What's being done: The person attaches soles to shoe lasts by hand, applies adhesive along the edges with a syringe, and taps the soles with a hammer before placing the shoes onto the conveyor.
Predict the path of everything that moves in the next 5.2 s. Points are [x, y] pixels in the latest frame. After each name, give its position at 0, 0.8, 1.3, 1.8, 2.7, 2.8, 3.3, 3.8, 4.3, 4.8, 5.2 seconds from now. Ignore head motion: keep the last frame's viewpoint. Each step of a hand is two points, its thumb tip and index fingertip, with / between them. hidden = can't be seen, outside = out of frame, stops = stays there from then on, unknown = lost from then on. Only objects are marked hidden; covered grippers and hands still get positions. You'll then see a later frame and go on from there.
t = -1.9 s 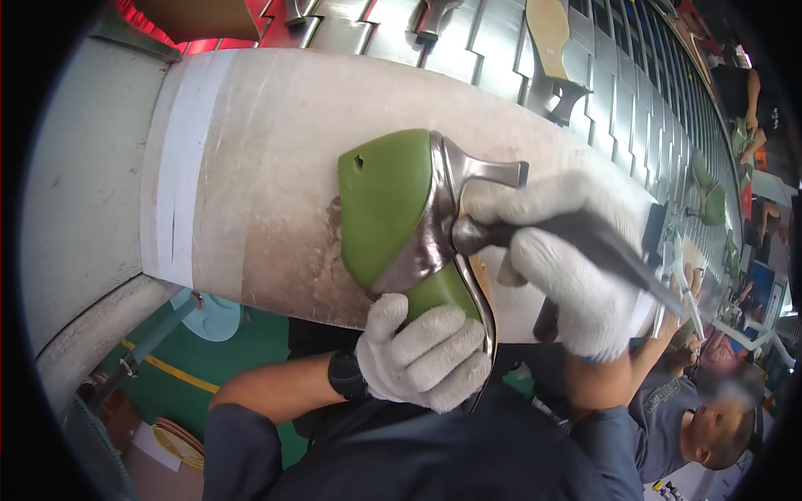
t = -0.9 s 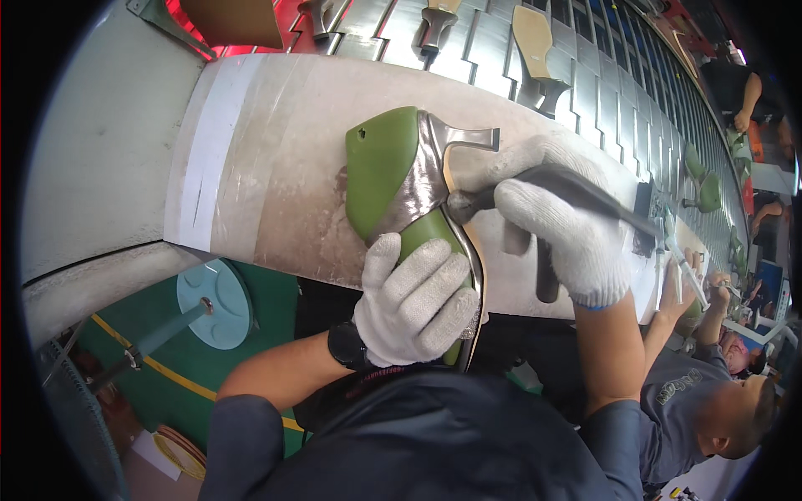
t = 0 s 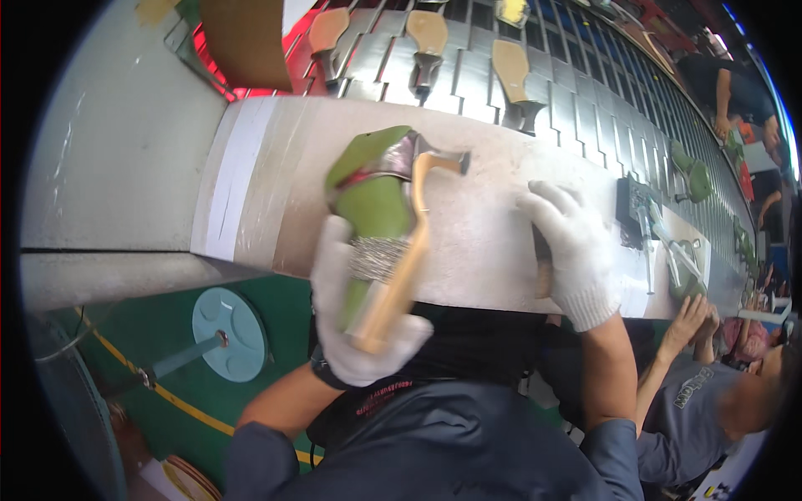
green last with silver high-heeled shoe: [382, 225] [567, 113] [609, 99] stops
dark cobbler's hammer: [541, 250] [528, 226] stops
green last with silver straps: hidden outside outside outside outside outside [374, 18] [297, 175] [286, 180] [263, 198] [311, 255]
tan sole with silver heel: [426, 45] [426, 45] [426, 45] [426, 45] [458, 119] [458, 115] [457, 107] [435, 145] [444, 158] [442, 155] [444, 273]
left hand: [418, 315]/[362, 248] [400, 250]/[399, 207] [399, 253]/[393, 216] [429, 83]/[406, 52] outside outside [352, 78]/[318, 18] [283, 223]/[226, 186] [280, 224]/[225, 188] [237, 244]/[205, 207] [370, 318]/[365, 320]
right hand: [546, 225]/[533, 193] [600, 138]/[581, 116] [568, 82]/[574, 76] [458, 122]/[456, 120] [455, 137]/[451, 130] [450, 129]/[454, 121] [452, 126]/[465, 100] [435, 241]/[444, 211] [440, 169]/[447, 212] [441, 222]/[465, 197] [497, 351]/[482, 318]

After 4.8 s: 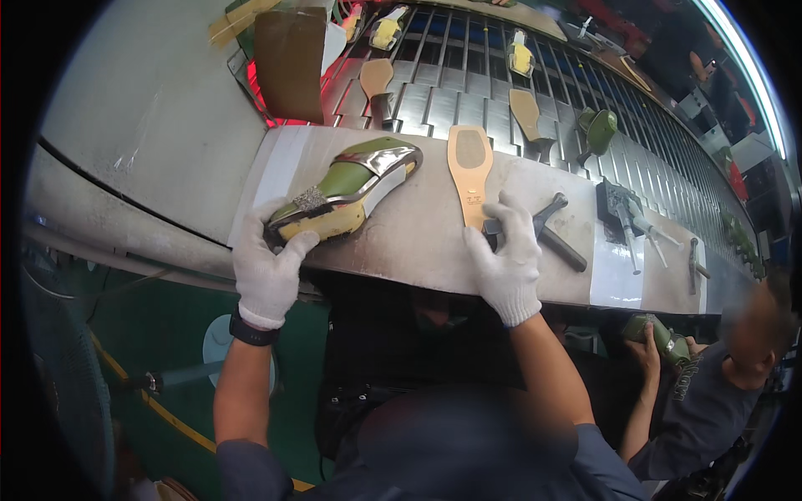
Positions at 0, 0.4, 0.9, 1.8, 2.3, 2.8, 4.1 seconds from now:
green last with silver straps: [347, 192] [395, 225] [397, 217] [442, 152] [411, 146] [406, 154] [412, 186]
tan sole with silver heel: [471, 182] [478, 271] [495, 227] [457, 255] [448, 234] [458, 235] [486, 193]
left hand: [311, 233]/[285, 199] [421, 301]/[423, 291] [409, 294]/[427, 276] [442, 125]/[461, 108] [460, 217]/[454, 125] [448, 222]/[461, 129] [394, 60]/[451, 59]
right hand: [476, 226]/[493, 207] [526, 324]/[511, 303] [509, 214]/[488, 207] [447, 258]/[424, 273] [434, 259]/[416, 272] [444, 260]/[422, 263] [467, 168]/[447, 168]

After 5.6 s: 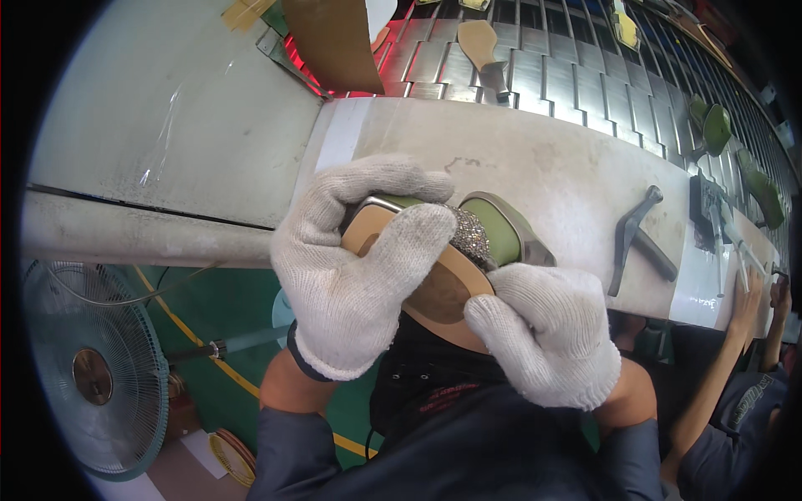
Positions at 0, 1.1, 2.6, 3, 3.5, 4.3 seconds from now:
green last with silver straps: [476, 232] [516, 182] [504, 249] [501, 261] [518, 239] [530, 234]
tan sole with silver heel: [432, 286] [503, 233] [521, 268] [519, 280] [550, 246] [567, 241]
left hand: [419, 200]/[415, 168] [485, 234]/[486, 207] [482, 137]/[550, 165] [533, 149]/[555, 165] [554, 113]/[560, 123] [573, 136]/[576, 125]
right hand: [462, 306]/[492, 314] [529, 238]/[535, 226] [541, 280]/[537, 221] [534, 260]/[526, 211] [568, 166]/[571, 148] [557, 182]/[567, 165]

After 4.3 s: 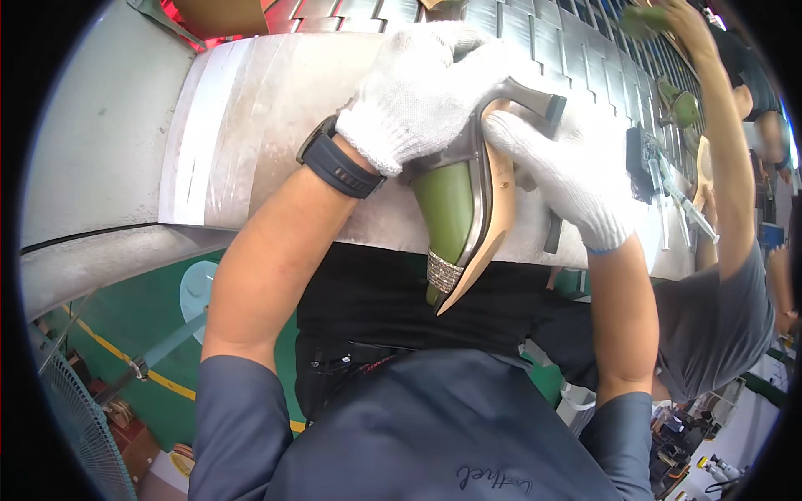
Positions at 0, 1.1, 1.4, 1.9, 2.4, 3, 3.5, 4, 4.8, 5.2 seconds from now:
dark cobbler's hammer: [554, 228] [554, 228] [554, 228] [554, 228] [554, 228] [554, 228] [554, 228] [554, 228] [569, 185] [621, 204]
green last with silver straps: [449, 188] [452, 190] [458, 187] [439, 167] [437, 168] [437, 168] [449, 144] [470, 151] [503, 144] [507, 147]
tan sole with silver heel: [496, 194] [497, 189] [502, 206] [451, 202] [446, 212] [442, 228] [458, 200] [487, 184] [516, 161] [523, 162]
left hand: [508, 69]/[509, 59] [507, 58]/[505, 56] [496, 108]/[484, 49] [434, 237]/[415, 153] [432, 251]/[422, 172] [447, 254]/[434, 191] [460, 241]/[444, 159] [469, 193]/[454, 135] [503, 163]/[523, 77] [503, 171]/[537, 85]
right hand: [485, 124]/[493, 104] [491, 181]/[495, 136] [476, 140]/[487, 100] [460, 201]/[463, 120] [452, 221]/[459, 136] [458, 234]/[466, 159] [478, 201]/[475, 126] [504, 179]/[503, 102] [587, 199]/[585, 157] [591, 194]/[604, 153]

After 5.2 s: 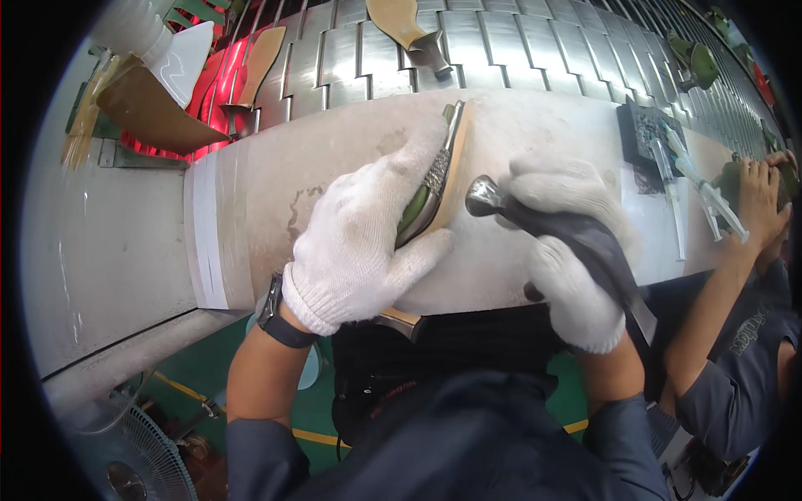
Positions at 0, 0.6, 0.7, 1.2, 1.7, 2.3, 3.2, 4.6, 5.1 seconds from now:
dark cobbler's hammer: [570, 235] [546, 152] [513, 97] [511, 226] [443, 324] [447, 339] [506, 189] outside outside
green last with silver straps: [416, 207] [424, 206] [420, 202] [421, 209] [400, 218] [390, 213] [421, 203] [372, 278] [325, 335]
tan sole with silver heel: [440, 215] [446, 213] [441, 209] [436, 224] [406, 253] [396, 257] [419, 266] [430, 258] [395, 258]
left hand: [427, 228]/[431, 121] [431, 236]/[421, 125] [424, 234]/[414, 122] [426, 232]/[417, 125] [410, 247]/[398, 145] [379, 226]/[381, 169] [440, 209]/[418, 122] [472, 264]/[363, 69] [460, 376]/[422, 339]
right hand: [516, 238]/[516, 183] [508, 164]/[495, 141] [485, 109]/[469, 92] [471, 242]/[455, 189] [413, 304]/[410, 264] [417, 332]/[406, 299] [494, 189]/[473, 159] outside/[524, 410] outside

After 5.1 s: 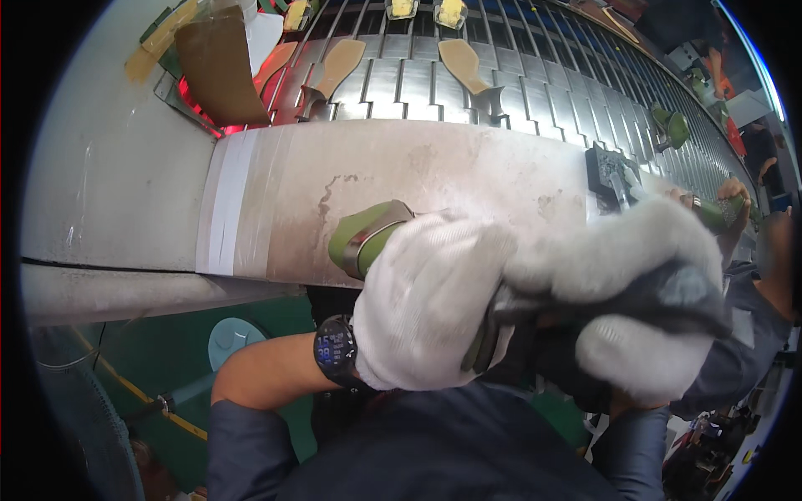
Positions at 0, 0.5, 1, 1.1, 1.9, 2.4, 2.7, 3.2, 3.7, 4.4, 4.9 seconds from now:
dark cobbler's hammer: [620, 304] [509, 302] [501, 304] [497, 293] [505, 342] [496, 299] [495, 237] [470, 186] [458, 151] [566, 231] [550, 246]
green last with silver straps: [401, 257] [380, 230] [382, 222] [387, 220] [388, 222] [385, 227] [388, 229] [394, 233] [392, 231] [383, 222] [393, 226]
tan sole with silver heel: [456, 212] [421, 231] [421, 219] [424, 215] [426, 217] [424, 222] [428, 226] [433, 230] [434, 228] [423, 220] [435, 224]
left hand: [499, 308]/[505, 231] [428, 277]/[409, 249] [436, 275]/[428, 257] [426, 277]/[428, 261] [434, 274]/[429, 253] [429, 275]/[429, 264] [436, 282]/[431, 274] [443, 296]/[436, 284] [444, 290]/[442, 281] [443, 283]/[429, 258] [449, 282]/[434, 259]
right hand: [602, 345]/[586, 239] [476, 302]/[473, 281] [463, 316]/[463, 281] [463, 306]/[461, 271] [468, 356]/[460, 321] [460, 315]/[462, 275] [465, 256]/[468, 235] [436, 206]/[442, 190] [424, 178]/[414, 166] [569, 236]/[548, 192] [566, 274]/[534, 210]

